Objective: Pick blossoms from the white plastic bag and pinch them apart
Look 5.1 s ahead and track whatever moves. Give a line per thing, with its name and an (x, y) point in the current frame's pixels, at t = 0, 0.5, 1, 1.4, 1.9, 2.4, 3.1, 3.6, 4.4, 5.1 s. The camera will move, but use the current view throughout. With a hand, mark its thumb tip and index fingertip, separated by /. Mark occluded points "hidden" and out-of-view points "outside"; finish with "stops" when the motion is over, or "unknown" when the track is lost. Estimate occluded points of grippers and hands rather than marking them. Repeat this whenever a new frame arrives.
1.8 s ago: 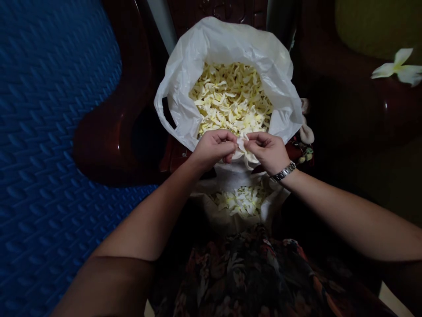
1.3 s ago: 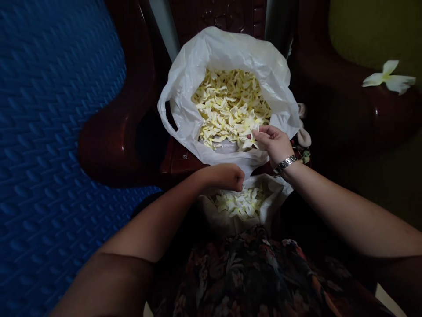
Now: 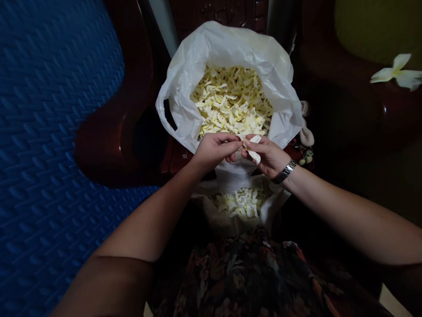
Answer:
white and yellow blossom: (253, 150) (251, 149) (245, 153) (238, 154) (234, 148) hidden hidden hidden hidden hidden
white and yellow blossom: hidden hidden hidden hidden hidden (251, 147) (248, 153) (246, 154) (243, 154) (240, 155)
left hand: (243, 145)/(241, 147) (237, 144)/(239, 145) (239, 146)/(237, 146) (239, 145)/(234, 145) (234, 152)/(228, 154) (235, 169)/(233, 173) (244, 147)/(245, 149) (241, 147)/(243, 148) (240, 148)/(242, 149) (239, 147)/(237, 148)
right hand: (244, 141)/(248, 139) (242, 142)/(248, 135) (241, 142)/(247, 142) (236, 146)/(238, 142) (257, 125)/(263, 129) (252, 134)/(256, 136) (244, 140)/(244, 142) (242, 139)/(244, 141) (242, 140)/(245, 141) (239, 143)/(241, 141)

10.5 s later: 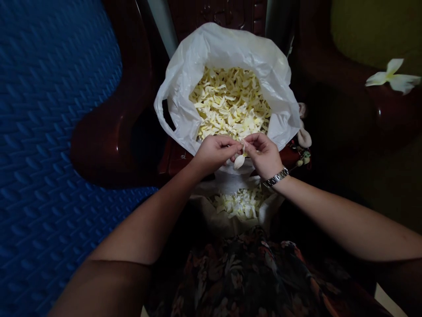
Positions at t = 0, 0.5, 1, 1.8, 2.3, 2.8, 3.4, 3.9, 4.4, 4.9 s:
left hand: (243, 148)/(242, 152) (243, 146)/(244, 154) (243, 145)/(242, 155) (241, 144)/(243, 145) (241, 146)/(244, 146) (239, 146)/(243, 146) (237, 147)/(241, 145) (236, 146)/(238, 148) (236, 147)/(233, 149) (238, 144)/(231, 146)

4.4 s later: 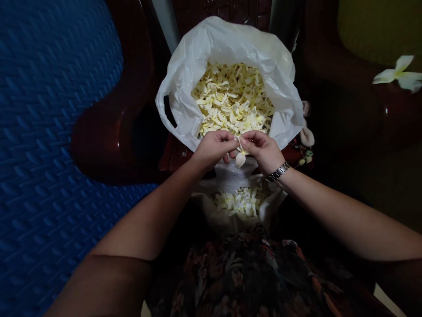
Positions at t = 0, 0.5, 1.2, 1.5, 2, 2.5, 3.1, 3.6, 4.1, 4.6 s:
left hand: (239, 144)/(236, 147) (241, 142)/(234, 144) (239, 142)/(230, 140) (244, 141)/(236, 144) (240, 137)/(233, 141) (241, 142)/(242, 143) stops
right hand: (238, 141)/(241, 140) (240, 140)/(243, 139) (238, 141)/(243, 142) (246, 133)/(251, 137) (247, 140)/(244, 136) (243, 136)/(245, 137) stops

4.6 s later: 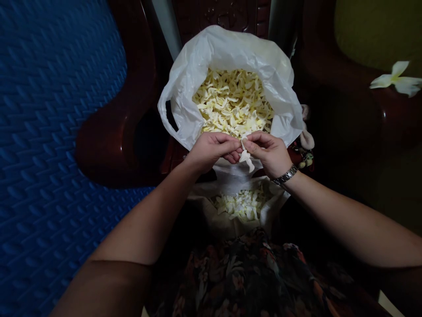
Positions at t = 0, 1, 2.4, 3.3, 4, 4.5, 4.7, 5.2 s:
white and yellow blossom: (246, 156) (244, 156) (240, 156) (240, 155) (235, 172) hidden hidden hidden
white and yellow blossom: hidden hidden hidden hidden (259, 138) (249, 145) (245, 150) (234, 142)
left hand: (243, 145)/(242, 147) (243, 147)/(241, 148) (237, 147)/(237, 147) (241, 145)/(234, 146) (239, 166)/(234, 164) (235, 145)/(238, 144) (246, 150)/(241, 147) (239, 144)/(231, 144)
right hand: (242, 143)/(245, 143) (242, 143)/(243, 146) (240, 144)/(240, 146) (239, 145)/(245, 143) (263, 123)/(268, 126) (250, 134)/(255, 136) (243, 142)/(248, 142) (255, 130)/(260, 126)

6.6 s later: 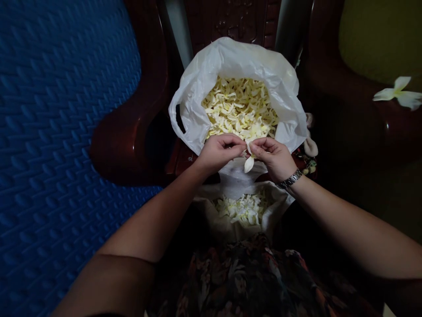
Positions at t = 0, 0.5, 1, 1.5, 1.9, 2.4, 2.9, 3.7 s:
left hand: (246, 148)/(246, 150) (246, 149)/(247, 154) (246, 149)/(247, 154) (246, 148)/(247, 154) (246, 149)/(248, 152) (245, 149)/(248, 152) (247, 151)/(243, 151) (236, 139)/(229, 142)

